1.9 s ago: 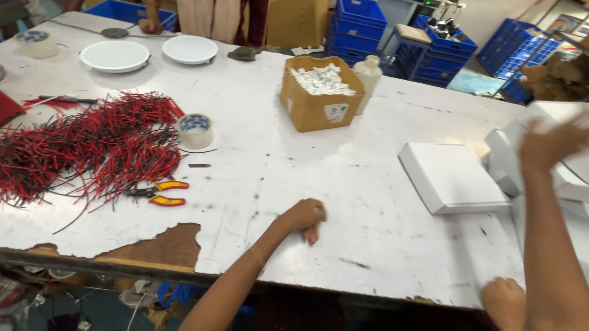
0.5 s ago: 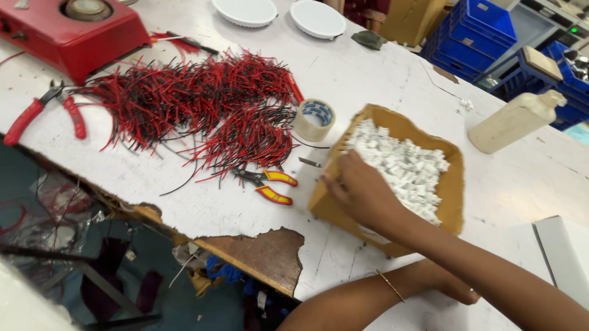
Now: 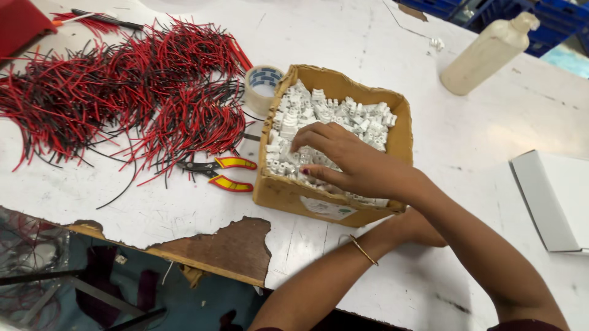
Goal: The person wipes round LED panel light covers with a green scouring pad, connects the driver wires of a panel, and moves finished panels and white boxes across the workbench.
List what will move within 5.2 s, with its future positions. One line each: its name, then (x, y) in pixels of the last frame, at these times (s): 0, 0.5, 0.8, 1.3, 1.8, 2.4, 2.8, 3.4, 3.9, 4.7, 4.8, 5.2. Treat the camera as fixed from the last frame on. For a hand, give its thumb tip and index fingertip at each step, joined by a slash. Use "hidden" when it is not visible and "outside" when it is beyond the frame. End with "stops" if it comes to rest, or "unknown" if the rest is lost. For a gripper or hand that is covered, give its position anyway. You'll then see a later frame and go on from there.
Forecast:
green scouring pad: outside outside outside outside outside outside outside outside (406, 115) (483, 41) (483, 42) (493, 52)
translucent plastic bottle: (486, 55) (486, 55) (486, 55) (486, 55) (486, 55) (486, 55) (486, 55) (486, 55) (486, 55) (454, 89) (453, 89) (458, 98)
left hand: (456, 236)/(460, 225) (441, 237)/(443, 235) (440, 234)/(441, 232) (437, 228)/(447, 218) (431, 217)/(442, 208) (429, 214)/(440, 204) (427, 206)/(438, 197) (429, 182)/(433, 170) (423, 189)/(426, 183) (435, 186)/(438, 186) (436, 187)/(439, 186) (441, 190)/(444, 189)
right hand: (306, 170)/(297, 155) (326, 152)/(309, 142) (325, 157)/(314, 147) (322, 17)/outside (311, 72)/(331, 18) (327, 51)/(337, 16) (340, 45)/(342, 54) (410, 114)/(407, 103) (424, 115)/(428, 106) (488, 41)/(500, 32) (489, 45)/(504, 40) (496, 52)/(502, 62)

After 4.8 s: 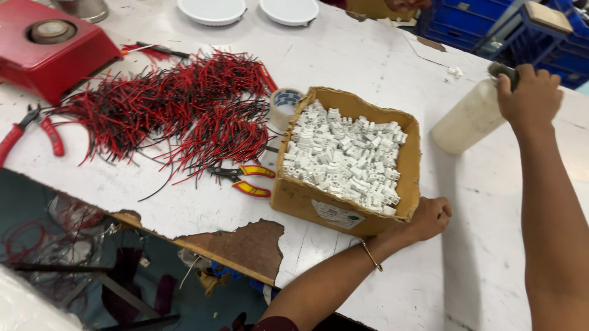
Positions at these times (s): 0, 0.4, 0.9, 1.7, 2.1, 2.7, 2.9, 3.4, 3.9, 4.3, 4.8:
green scouring pad: (502, 73) (509, 83) (487, 131) (485, 142) (485, 205) (392, 263) (466, 317) outside outside outside outside
translucent plastic bottle: (470, 117) (473, 126) (454, 173) (459, 198) (451, 257) (357, 310) (308, 256) (252, 209) (200, 196) (197, 172) (198, 165)
left hand: (452, 212)/(454, 211) (457, 215)/(460, 215) (472, 290)/(493, 298) (462, 248)/(478, 247) (395, 280)/(380, 251) (366, 287)/(305, 249) (327, 268)/(263, 232) (274, 234)/(212, 191) (229, 212)/(175, 173) (236, 189)/(161, 138) (402, 297)/(404, 259)
right hand: (502, 76)/(518, 72) (510, 83)/(518, 92) (479, 130)/(496, 136) (453, 127)/(465, 131) (448, 175)/(461, 179) (379, 235)/(374, 227) (442, 263)/(420, 249) (465, 306)/(452, 316) (449, 297)/(441, 302) (447, 300)/(440, 307) (452, 295)/(429, 297)

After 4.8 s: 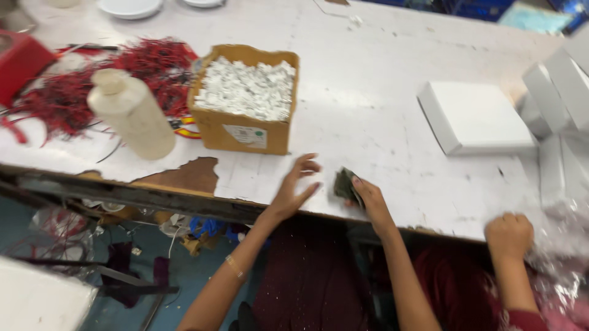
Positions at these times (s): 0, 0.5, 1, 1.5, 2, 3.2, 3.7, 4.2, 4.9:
green scouring pad: (347, 186) (343, 154) (346, 151) (347, 157) (350, 161) (346, 160) stops
left hand: (313, 184)/(310, 158) (339, 143)/(335, 146) (334, 145)/(337, 142) (338, 146)/(342, 143) (344, 152)/(345, 152) (340, 148)/(339, 155) (341, 149)/(341, 155) (341, 146)/(343, 147) (344, 149)/(342, 150)
right hand: (356, 179)/(346, 189) (362, 143)/(336, 146) (360, 142)/(351, 143) (360, 143)/(353, 147) stops

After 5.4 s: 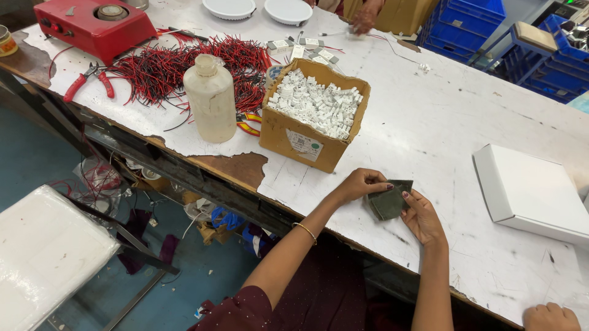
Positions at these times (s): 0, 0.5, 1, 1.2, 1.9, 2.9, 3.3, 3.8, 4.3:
green scouring pad: (389, 200) (388, 200) (389, 202) (388, 201) (386, 201) (375, 174) (373, 174) (240, 111) (218, 59)
left hand: (389, 188)/(386, 189) (387, 187)/(380, 192) (390, 193)/(382, 197) (390, 193)/(380, 197) (392, 196)/(388, 195) (376, 161)/(376, 177) (374, 159)/(374, 178) (242, 120)/(230, 112) (210, 63)/(210, 54)

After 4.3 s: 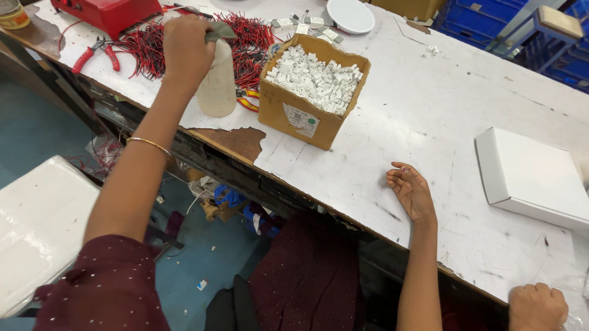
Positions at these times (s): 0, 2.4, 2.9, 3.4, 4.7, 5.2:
green scouring pad: (219, 32) hidden (188, 32) hidden (188, 36) (188, 36)

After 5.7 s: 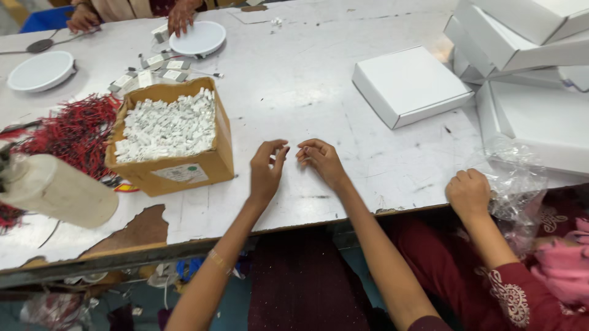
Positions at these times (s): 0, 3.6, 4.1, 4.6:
left hand: (280, 148)/(280, 143) (281, 142)/(283, 143) (284, 131)/(286, 136) (237, 115)/(242, 121)

